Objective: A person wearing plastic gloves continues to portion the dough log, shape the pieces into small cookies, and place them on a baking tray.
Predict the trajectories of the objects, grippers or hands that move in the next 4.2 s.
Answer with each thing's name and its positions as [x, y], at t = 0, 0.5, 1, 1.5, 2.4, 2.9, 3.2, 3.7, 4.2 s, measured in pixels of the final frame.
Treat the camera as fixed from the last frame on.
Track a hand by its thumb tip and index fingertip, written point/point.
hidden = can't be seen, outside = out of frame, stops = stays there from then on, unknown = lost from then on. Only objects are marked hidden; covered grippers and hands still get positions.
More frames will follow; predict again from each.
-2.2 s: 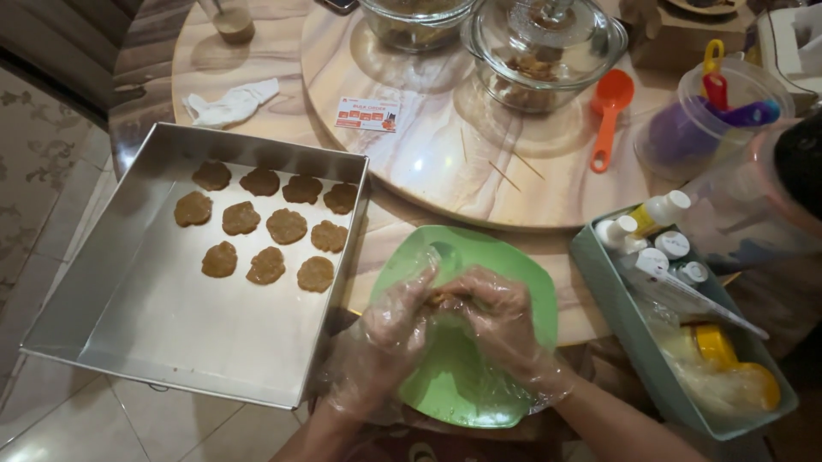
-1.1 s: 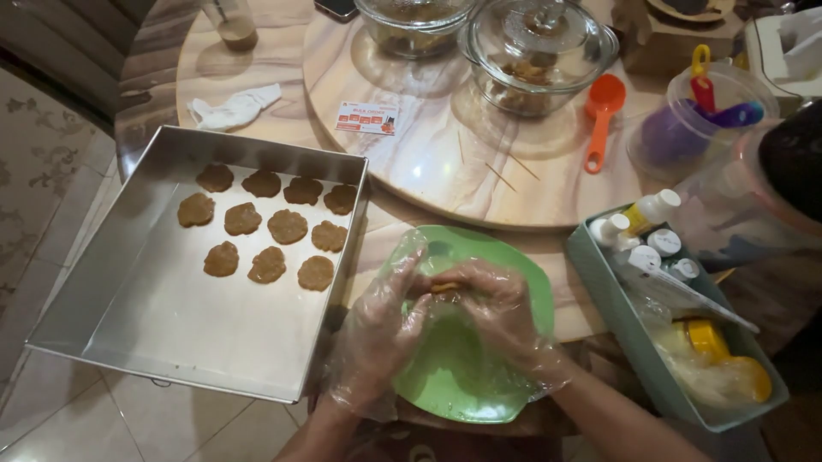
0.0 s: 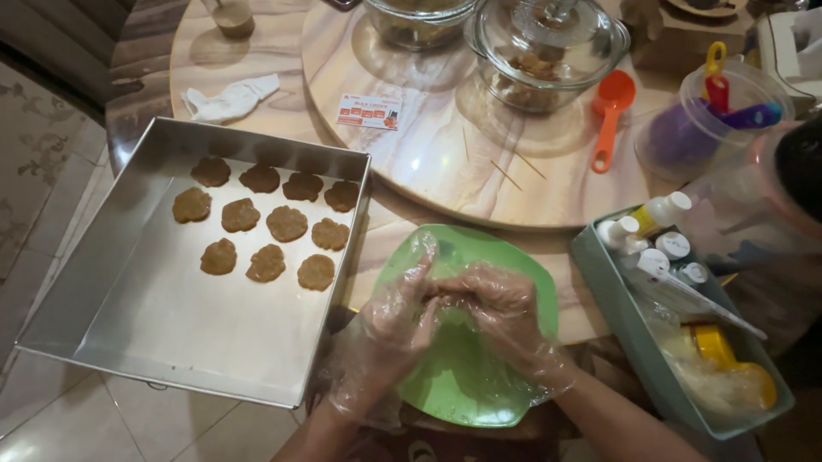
brown cookie dough piece: [446, 294] [437, 278] [445, 273] [440, 281] [447, 281] [447, 288] [447, 277] hidden hidden
left hand: [435, 300]/[428, 254] [428, 288]/[413, 241] [439, 290]/[409, 230] [428, 289]/[421, 246] [448, 293]/[416, 231] [434, 293]/[421, 241] [451, 298]/[424, 241] [431, 288]/[408, 231] [424, 304]/[427, 251]
right hand: [440, 298]/[437, 283] [455, 282]/[447, 266] [455, 273]/[446, 251] [441, 289]/[435, 276] [456, 276]/[447, 273] [446, 293]/[443, 278] [455, 272]/[444, 266] [458, 278]/[452, 269] [439, 356]/[431, 287]

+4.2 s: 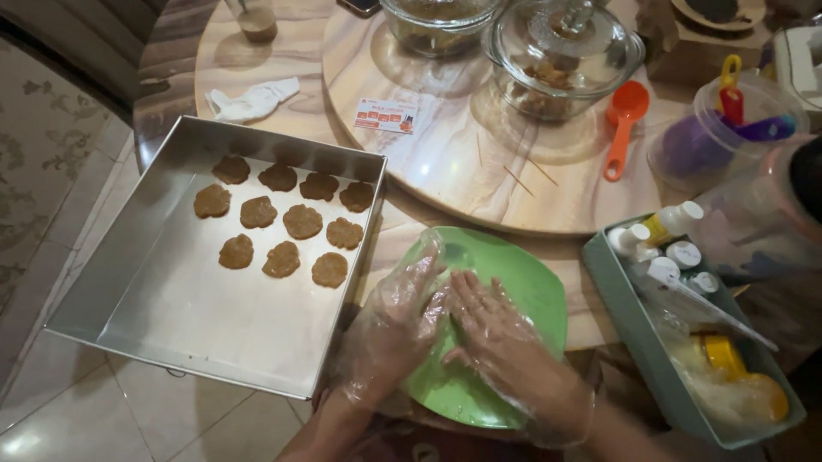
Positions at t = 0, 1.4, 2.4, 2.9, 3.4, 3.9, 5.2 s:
brown cookie dough piece: hidden [465, 300] [462, 282] [474, 294] [481, 285] [459, 257] [456, 260]
left hand: [438, 305]/[443, 252] [436, 288]/[426, 255] [438, 283]/[431, 244] [452, 295]/[439, 244] [454, 301]/[437, 242] [457, 277]/[444, 230] [459, 269]/[437, 220]
right hand: [450, 358]/[445, 288] [462, 334]/[460, 288] [453, 293]/[439, 279] [468, 311]/[458, 301] [467, 302]/[468, 295] [471, 259]/[457, 252] [447, 285]/[448, 261]

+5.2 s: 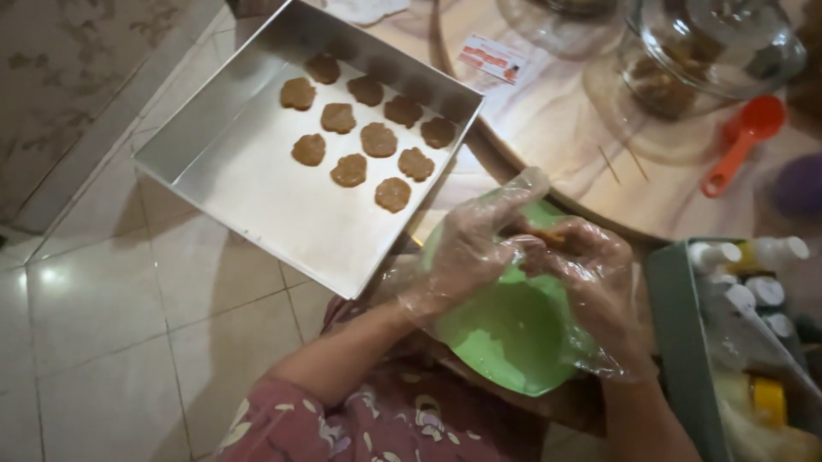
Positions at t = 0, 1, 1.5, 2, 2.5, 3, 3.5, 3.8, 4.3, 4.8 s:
brown cookie dough piece: [545, 237] [268, 136] [281, 136] [286, 127] stops
brown cookie dough piece: [483, 272] [483, 272] [481, 270] [490, 271] [501, 275] [512, 263] [511, 261] [515, 269] [517, 262] [515, 269]
left hand: [553, 247]/[550, 189] [255, 96]/[262, 104] [254, 87]/[261, 84] [327, 157]/[357, 147] [487, 287]/[492, 255] [494, 274]/[496, 258] [517, 284]/[512, 246] [518, 291]/[520, 259] [527, 274]/[526, 247] [531, 280]/[530, 258]
right hand: [524, 261]/[532, 236] [532, 258]/[523, 237] [481, 267]/[480, 243] [492, 276]/[494, 259] [485, 287]/[490, 267] [522, 264]/[513, 237] [520, 269]/[520, 242] [517, 275]/[520, 253] [523, 267]/[531, 249] [520, 272]/[529, 259]

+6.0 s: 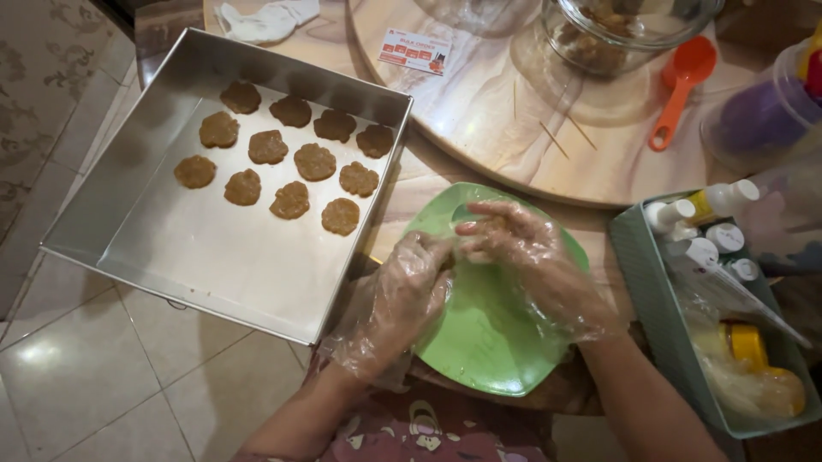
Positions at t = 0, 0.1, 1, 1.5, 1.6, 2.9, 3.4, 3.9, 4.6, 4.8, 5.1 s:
brown cookie dough piece: hidden hidden hidden hidden hidden [493, 237] [483, 237] [477, 219] [489, 219] [477, 241] [471, 234]
left hand: [454, 271]/[452, 252] [450, 269]/[450, 258] [447, 268]/[452, 253] [457, 268]/[458, 243] [456, 270]/[456, 246] [477, 257]/[488, 233] [481, 253]/[481, 233] [452, 238]/[462, 218] [472, 231]/[473, 210] [480, 242]/[472, 205] [472, 241]/[459, 203]
right hand: [485, 237]/[466, 204] [494, 226]/[476, 200] [545, 197]/[528, 251] [491, 231]/[471, 230] [486, 239]/[466, 230] [487, 250]/[493, 232] [494, 246]/[496, 232] [502, 214]/[483, 198] [493, 230]/[485, 215] [478, 237]/[467, 209] [476, 248]/[480, 195]

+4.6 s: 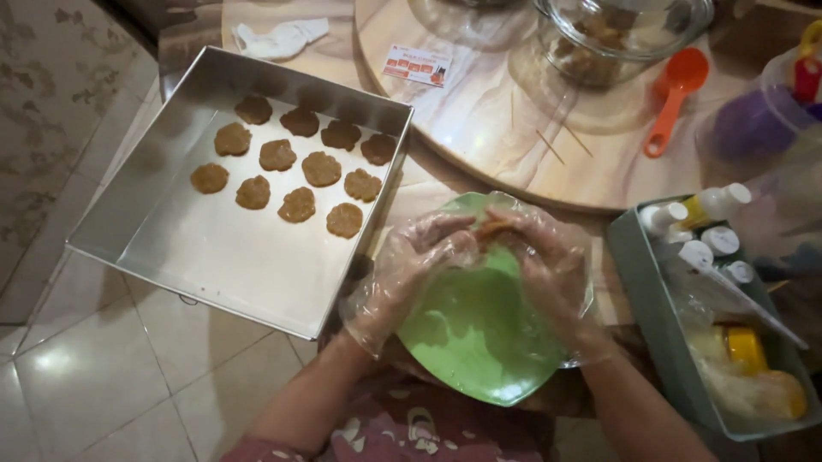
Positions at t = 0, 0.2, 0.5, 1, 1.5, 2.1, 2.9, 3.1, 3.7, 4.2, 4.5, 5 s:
brown cookie dough piece: [489, 228] [479, 250] [472, 242] hidden hidden hidden hidden hidden hidden hidden hidden hidden
left hand: [473, 239]/[474, 220] [480, 251]/[474, 216] [473, 249]/[461, 214] [455, 235]/[454, 217] [458, 246]/[462, 230] [447, 241]/[454, 224] [453, 246]/[458, 231] [453, 243]/[458, 228] [451, 248]/[459, 234] stops
right hand: [493, 240]/[485, 225] [478, 245]/[467, 218] [477, 255]/[481, 206] [495, 247]/[485, 234] [512, 240]/[504, 269] [486, 250]/[480, 221] [494, 243]/[474, 258] [486, 250]/[456, 235] [504, 234]/[485, 230] [529, 226]/[517, 273] [495, 244]/[476, 212] [498, 241]/[482, 247]

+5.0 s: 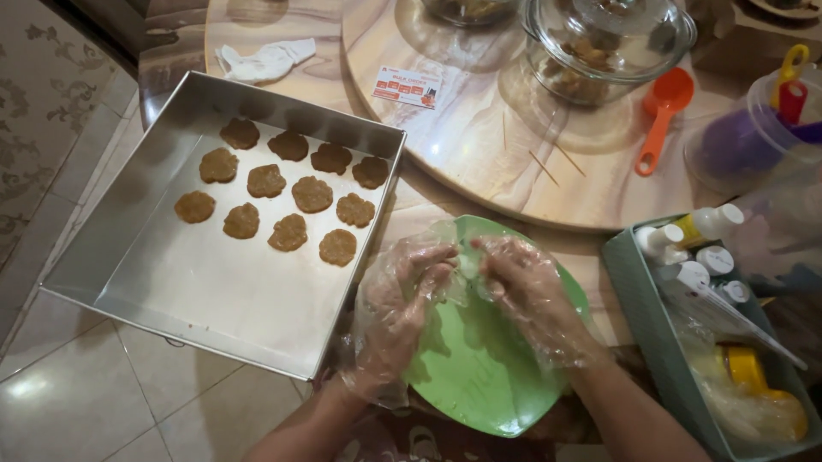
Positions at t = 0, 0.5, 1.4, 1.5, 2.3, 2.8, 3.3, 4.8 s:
left hand: [444, 265]/[452, 250] [447, 265]/[455, 248] [470, 279]/[463, 258] [485, 291]/[474, 266] [465, 275]/[470, 265] [481, 287]/[482, 273] [472, 279]/[472, 268] [474, 281]/[465, 245]
right hand: [492, 253]/[475, 259] [511, 242]/[510, 294] [483, 271]/[483, 253] [483, 271]/[486, 246] [469, 280]/[475, 243] [473, 271]/[473, 263] [468, 269]/[471, 253] [479, 268]/[484, 261]

